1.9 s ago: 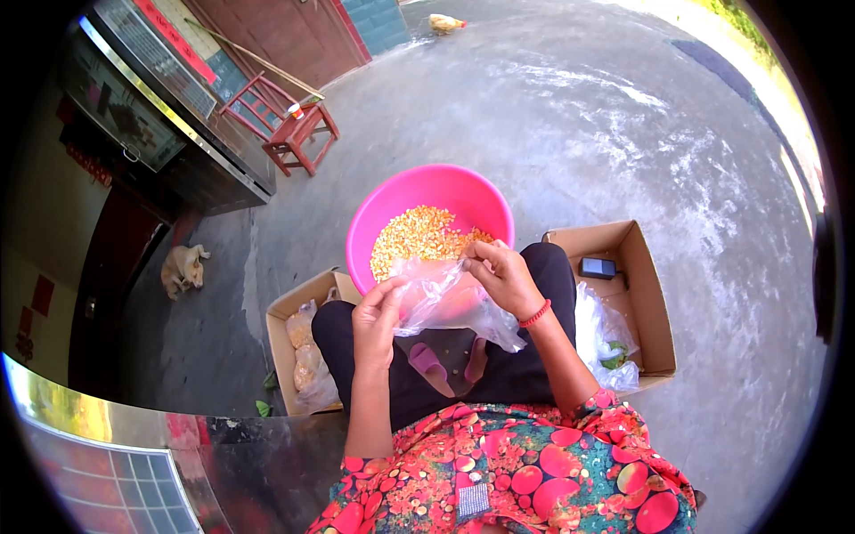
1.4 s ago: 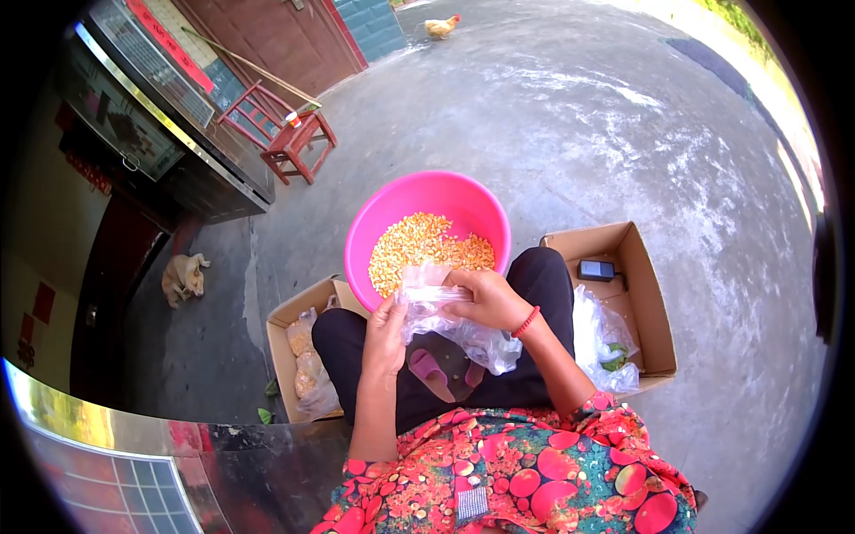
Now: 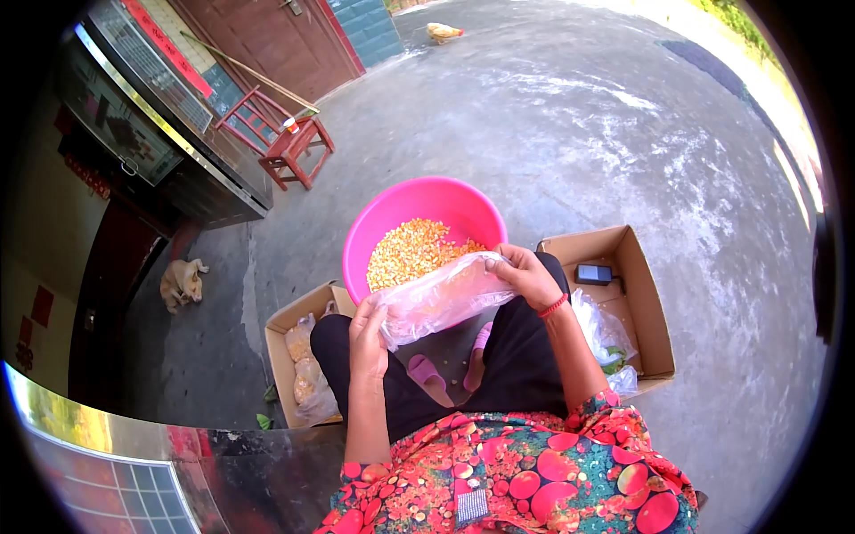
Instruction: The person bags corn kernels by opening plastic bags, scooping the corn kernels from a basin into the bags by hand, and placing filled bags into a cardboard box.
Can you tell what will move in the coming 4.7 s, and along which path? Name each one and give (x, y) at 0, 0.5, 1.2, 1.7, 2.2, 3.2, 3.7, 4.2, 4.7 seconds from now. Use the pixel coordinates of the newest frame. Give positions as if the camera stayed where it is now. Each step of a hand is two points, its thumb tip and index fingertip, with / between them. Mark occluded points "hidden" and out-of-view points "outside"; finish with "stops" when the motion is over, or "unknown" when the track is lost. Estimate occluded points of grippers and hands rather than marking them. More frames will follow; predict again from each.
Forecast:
clear plastic bag: (438, 298) (435, 295) (426, 311) (436, 322) (442, 320) (430, 273) (424, 248) (399, 199) (402, 216)
left hand: (384, 307)/(384, 294) (378, 297)/(387, 298) (388, 311)/(388, 303) (391, 315)/(393, 305) (412, 322)/(414, 310) (404, 274)/(410, 267) (393, 243)/(400, 238) (369, 205)/(380, 205) (370, 208)/(385, 208)
right hand: (485, 264)/(482, 271) (482, 263)/(475, 264) (466, 307)/(460, 290) (474, 297)/(461, 298) (472, 309)/(464, 301) (459, 261)/(448, 249) (432, 252)/(437, 233) (393, 284)/(387, 281) (415, 299)/(410, 297)

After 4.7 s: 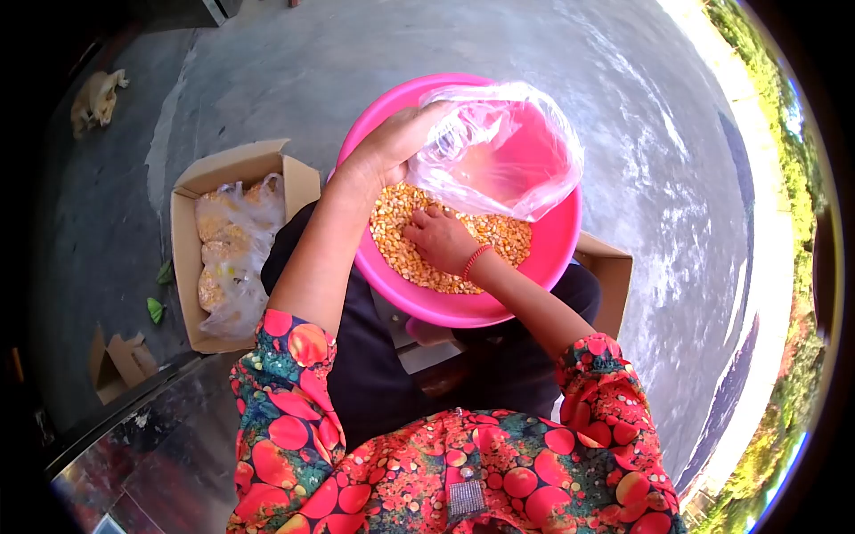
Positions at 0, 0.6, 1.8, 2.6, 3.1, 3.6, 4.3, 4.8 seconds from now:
clear plastic bag: (497, 151) (492, 158) (473, 175) (490, 188) (489, 187) (472, 183) (488, 187) (486, 188)
handful of yellow corn kernels: (427, 234) (458, 265) (456, 178) (443, 256) (473, 253) (522, 179) (450, 262) (470, 252)
left hand: (454, 104)/(470, 115) (436, 117)/(442, 80) (428, 159)/(435, 145) (431, 175)/(443, 157) (432, 176)/(448, 158) (425, 171)/(444, 156) (428, 174)/(446, 152) (432, 179)/(446, 168)
right hand: (419, 243)/(412, 235) (445, 252)/(439, 268) (478, 219)/(466, 189) (430, 259)/(431, 250) (469, 228)/(459, 244) (534, 159)/(515, 152) (439, 263)/(445, 253) (467, 231)/(458, 237)

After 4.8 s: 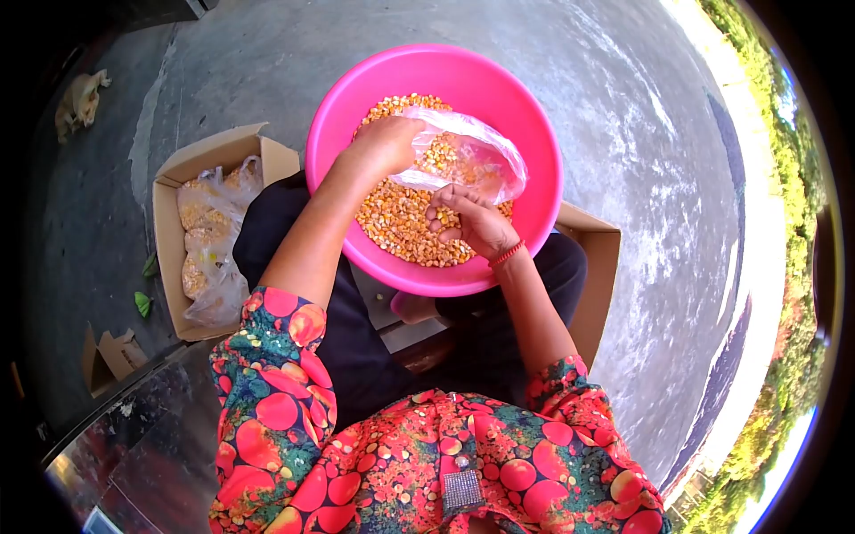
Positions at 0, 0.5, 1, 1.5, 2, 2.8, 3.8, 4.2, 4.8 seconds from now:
clear plastic bag: (462, 155) (445, 143) (463, 145) (463, 147) (449, 148) (464, 151) (453, 139) (467, 144) (466, 145)
handful of yellow corn kernels: (448, 219) (468, 140) (423, 227) (441, 219) (506, 148) (432, 234) (449, 143) (422, 213) (444, 227)
left hand: (407, 147)/(421, 136) (404, 133)/(409, 116) (407, 133)/(420, 131) (405, 142)/(409, 143) (402, 142)/(415, 132) (406, 148)/(419, 142) (406, 138)/(413, 127) (406, 147)/(419, 137) (408, 152)/(420, 138)
right hand: (443, 196)/(434, 204) (480, 123)/(466, 113) (410, 227)/(410, 213) (440, 192)/(429, 205) (512, 129)/(494, 127) (420, 241)/(420, 228) (484, 129)/(480, 120) (410, 220)/(413, 210) (435, 201)/(428, 217)

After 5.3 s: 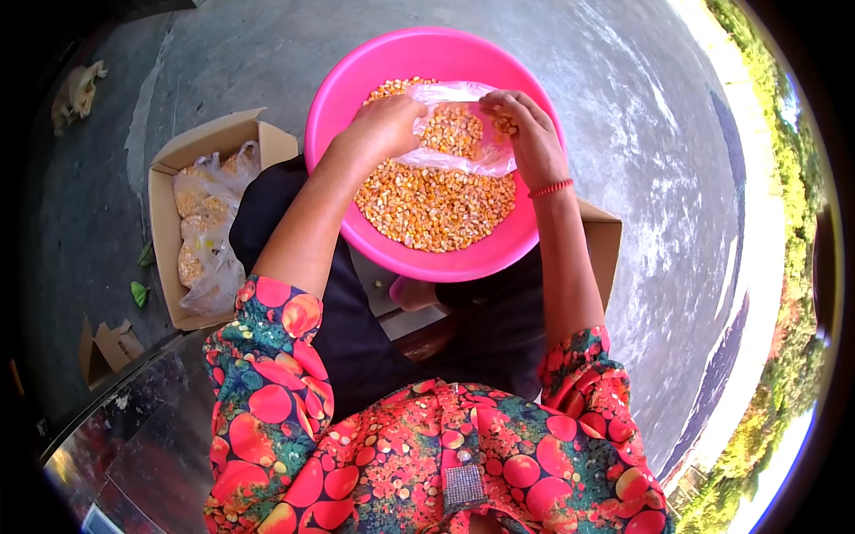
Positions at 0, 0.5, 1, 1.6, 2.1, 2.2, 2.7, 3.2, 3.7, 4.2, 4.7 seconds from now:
handful of yellow corn kernels: (505, 124) (446, 207) (448, 211) (472, 135) (450, 128) (450, 128) (450, 215) (487, 137) (445, 123) (435, 216) (463, 187)
left hand: (410, 135)/(422, 120) (411, 137)/(424, 120) (410, 132)/(422, 100) (407, 109)/(410, 85) (402, 123)/(419, 109) (398, 126)/(415, 114) (395, 119)/(415, 105) (394, 106)/(411, 87) (397, 114)/(409, 109) (412, 127)/(410, 119) (411, 128)/(409, 127)
right hand: (510, 95)/(492, 100) (429, 206)/(437, 202) (435, 187)/(425, 193) (470, 111)/(453, 111) (410, 192)/(408, 174) (390, 217)/(389, 198) (439, 193)/(431, 202) (497, 119)/(480, 110) (425, 182)/(419, 184) (420, 211)/(418, 209) (456, 160)/(448, 176)

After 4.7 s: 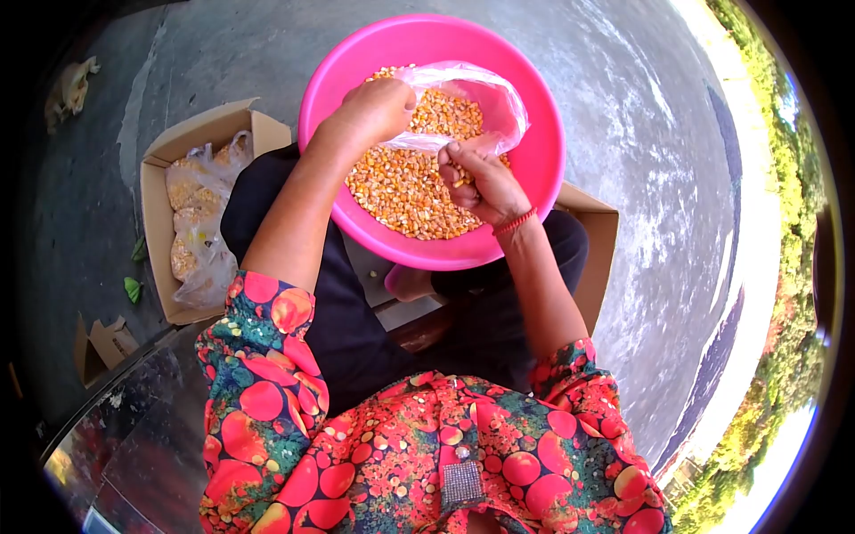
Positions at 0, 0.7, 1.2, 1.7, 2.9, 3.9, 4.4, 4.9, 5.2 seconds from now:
clear plastic bag: (458, 107) (458, 107) (460, 111) (457, 106) (458, 116) (466, 115) (468, 114) (468, 119) (463, 124)
handful of yellow corn kernels: (460, 174) (450, 114) (440, 204) (477, 153) (450, 118) (444, 204) (468, 115) (429, 208) (422, 207)
left hand: (406, 115)/(404, 113) (410, 115)/(410, 106) (408, 123)/(413, 107) (404, 138)/(417, 91) (417, 109)/(418, 96) (419, 123)/(429, 91) (413, 117)/(428, 96) (416, 127)/(425, 103) (411, 133)/(425, 110)
right hand: (453, 147)/(445, 162) (454, 182)/(456, 168) (426, 201)/(426, 199) (481, 134)/(467, 135) (501, 140)/(506, 122) (430, 184)/(423, 195) (471, 101)/(457, 95) (418, 202)/(418, 195) (407, 206)/(410, 204)

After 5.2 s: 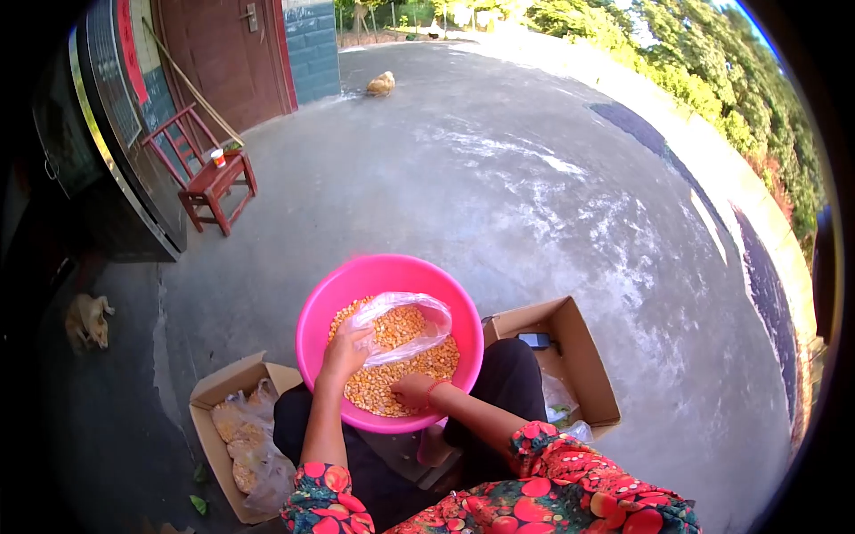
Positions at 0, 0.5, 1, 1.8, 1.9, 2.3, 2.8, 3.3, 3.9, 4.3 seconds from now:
handful of yellow corn kernels: (405, 392) (407, 378) (400, 328) (410, 389) (413, 385) (417, 388) (417, 330) (408, 344) (420, 387) (405, 338)
left hand: (369, 350)/(371, 331) (373, 394)/(369, 378) (399, 410)/(396, 404) (409, 416)/(403, 413) stops
right hand: (395, 397)/(398, 394) (393, 368)/(388, 365) (394, 314)/(390, 314) (400, 403)/(401, 396) (401, 394)/(402, 392) (399, 391)/(400, 391) (408, 330)/(406, 326) (404, 404)/(406, 395) (403, 379)/(398, 375) (397, 331)/(394, 329)

